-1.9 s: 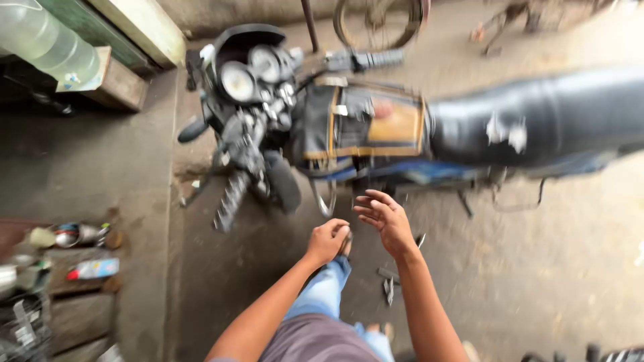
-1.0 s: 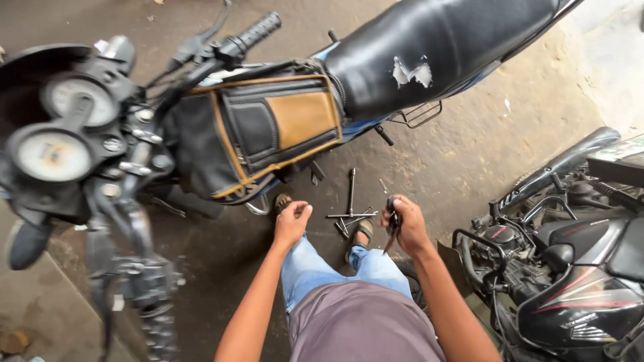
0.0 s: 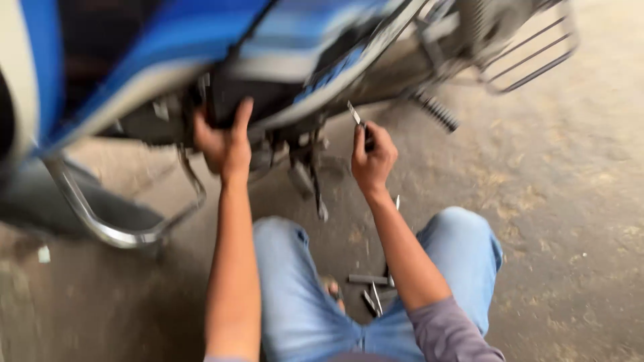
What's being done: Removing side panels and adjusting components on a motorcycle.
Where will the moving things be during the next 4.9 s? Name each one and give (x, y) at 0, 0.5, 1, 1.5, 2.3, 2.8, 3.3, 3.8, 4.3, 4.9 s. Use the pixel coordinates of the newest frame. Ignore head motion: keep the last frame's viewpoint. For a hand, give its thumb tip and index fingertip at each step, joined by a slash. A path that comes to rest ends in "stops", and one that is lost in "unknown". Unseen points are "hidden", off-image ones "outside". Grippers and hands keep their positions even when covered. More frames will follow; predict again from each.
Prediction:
key with brown fob: (361, 128) (384, 111) (372, 94) (368, 125) (365, 133) (359, 140) stops
blue and black motorcycle side panel: (302, 65) (302, 65) (302, 65) (302, 65) (302, 65) (319, 61) (319, 64) (310, 66) (318, 112) outside
left hand: (246, 101)/(218, 95) (238, 102)/(216, 96) (238, 105)/(219, 98) (243, 105)/(225, 96) (304, 120)/(306, 109) (218, 68)/(217, 79) (222, 55)/(228, 86) (212, 73)/(233, 117) (202, 134)/(233, 169) (458, 193)/(447, 184)
right hand: (360, 126)/(363, 124) (370, 101)/(376, 96) (364, 85)/(371, 94) (377, 79)/(365, 100) (382, 84)/(369, 113) outside outside outside (413, 24)/(412, 14) outside

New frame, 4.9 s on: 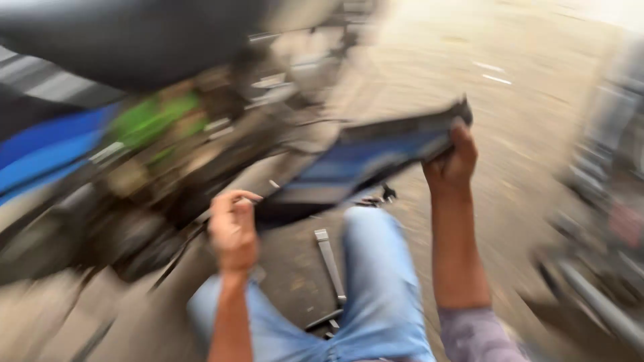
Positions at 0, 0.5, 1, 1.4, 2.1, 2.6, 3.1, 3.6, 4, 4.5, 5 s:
blue and black motorcycle side panel: (357, 166) outside hidden hidden hidden hidden hidden hidden hidden hidden hidden
T-handle socket wrench: (331, 271) (324, 274) (316, 277) (309, 280) (317, 304) (314, 254) (190, 173) (202, 161) (218, 136) (251, 129) (235, 162)
small chrome socket: hidden hidden hidden (295, 241) (287, 218) (281, 204) (159, 108) (133, 100) (120, 94) (108, 93) (90, 109)
left hand: (242, 200)/(246, 199) (347, 232)/(348, 218) (353, 238)/(353, 229) (294, 233)/(291, 231) (301, 253)/(287, 239) (291, 212)/(277, 199) (172, 118)/(158, 100) (150, 108)/(134, 94) (156, 148)/(186, 139) (269, 209)/(251, 233) (258, 159)/(292, 162)
right hand: (456, 125)/(447, 106) outside (622, 199)/(606, 172) (428, 216)/(413, 198) unknown

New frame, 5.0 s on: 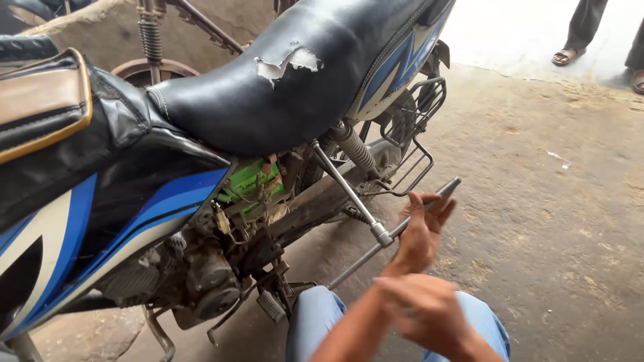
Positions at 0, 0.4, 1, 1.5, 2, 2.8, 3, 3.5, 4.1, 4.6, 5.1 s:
T-handle socket wrench: (357, 201) (363, 181) (369, 178) (382, 188) (371, 192) (389, 189) (376, 188) (374, 182) (366, 196) (363, 190) (364, 188)
small chrome socket: (315, 146) (325, 142) (324, 144) (331, 142) (334, 151) (339, 147) (338, 147) (331, 146) (327, 152) (319, 151) (318, 147)
left hand: (414, 194)/(439, 201) (406, 191)/(403, 211) (385, 245)/(413, 232) (421, 226)/(409, 240) (408, 194)/(413, 207) (422, 190)/(453, 178) (413, 198)/(428, 199) (389, 213)/(387, 226) (387, 220)/(375, 248) (401, 178)/(428, 166) (355, 221)/(348, 235)
right hand: (396, 290)/(390, 279) (424, 235)/(406, 241) (401, 211)/(406, 207) (431, 199)/(438, 188) (443, 274)/(424, 276) (441, 274)/(439, 260) (448, 266)/(435, 263) (404, 187)/(400, 188) (433, 213)/(408, 218) (389, 293)/(382, 280) (415, 181)/(403, 182)

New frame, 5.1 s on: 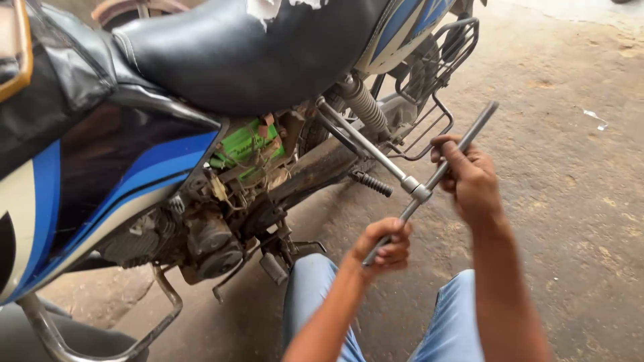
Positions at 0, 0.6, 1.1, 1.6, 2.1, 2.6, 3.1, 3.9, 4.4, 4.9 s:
T-handle socket wrench: (380, 158) (382, 159) (380, 149) (369, 156) (358, 162) (376, 162) (386, 178) (511, 257) (481, 254) (475, 247)
small chrome socket: (321, 103) (331, 106) (327, 104) (321, 103) (313, 102) (318, 105) (347, 132) hidden hidden (404, 319)
left hand: (367, 200)/(357, 217) (433, 158)/(433, 180) (395, 178)/(391, 194) (423, 179)/(427, 186) (439, 204)/(430, 221) (355, 165)/(359, 160) (331, 125)/(341, 120) (409, 333)/(397, 317) (398, 335)/(392, 330) (406, 311)/(410, 322)
right hand: (448, 149)/(431, 149) (477, 259)/(464, 249) (421, 187)/(417, 180) (462, 248)/(446, 242) (368, 231)/(356, 218) (394, 191)/(392, 174) (417, 206)/(410, 201) (535, 289)/(528, 284) (511, 286)/(499, 274) (509, 282)/(496, 271)

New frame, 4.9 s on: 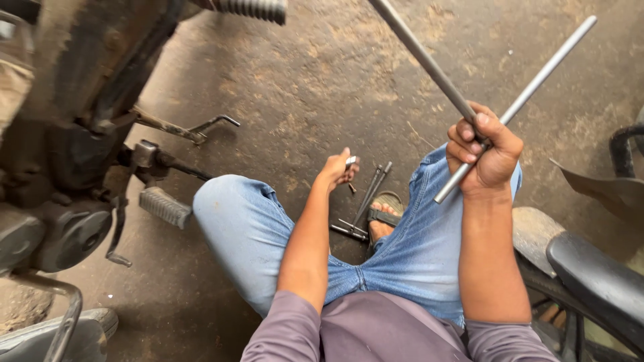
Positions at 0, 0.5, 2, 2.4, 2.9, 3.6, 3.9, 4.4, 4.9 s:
T-handle socket wrench: (435, 72) (357, 143) hidden hidden hidden hidden hidden hidden hidden
small chrome socket: (351, 161) (241, 133) hidden hidden hidden hidden hidden hidden hidden
left hand: (351, 152)/(358, 161) (221, 130)/(239, 117) unknown
right hand: (484, 116)/(466, 102) (409, 163)/(396, 144) unknown

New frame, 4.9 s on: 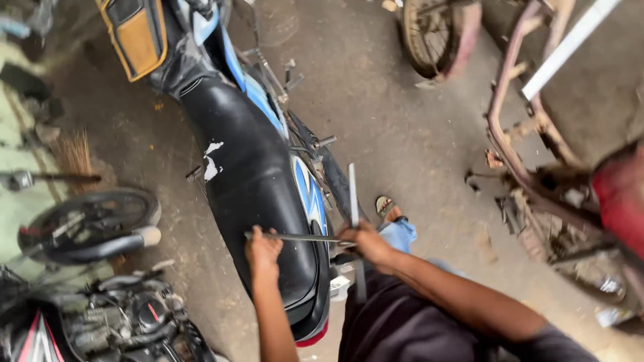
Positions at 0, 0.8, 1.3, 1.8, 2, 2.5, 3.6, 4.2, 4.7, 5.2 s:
T-handle socket wrench: (310, 238) (258, 208) (255, 187) (294, 121) (294, 121) hidden hidden hidden hidden hidden
left hand: (251, 229)/(258, 228) (230, 173)/(215, 168) (231, 153)/(207, 163) (268, 98)/(244, 89) (267, 103)/(243, 87) (261, 105)/(238, 88) (282, 69)/(265, 77) unknown
right hand: (341, 236)/(338, 235) (301, 196)/(299, 208) (321, 65)/(316, 75) (298, 99)/(294, 106) (286, 115)/(285, 122) (277, 124)/(276, 136) outside outside outside outside

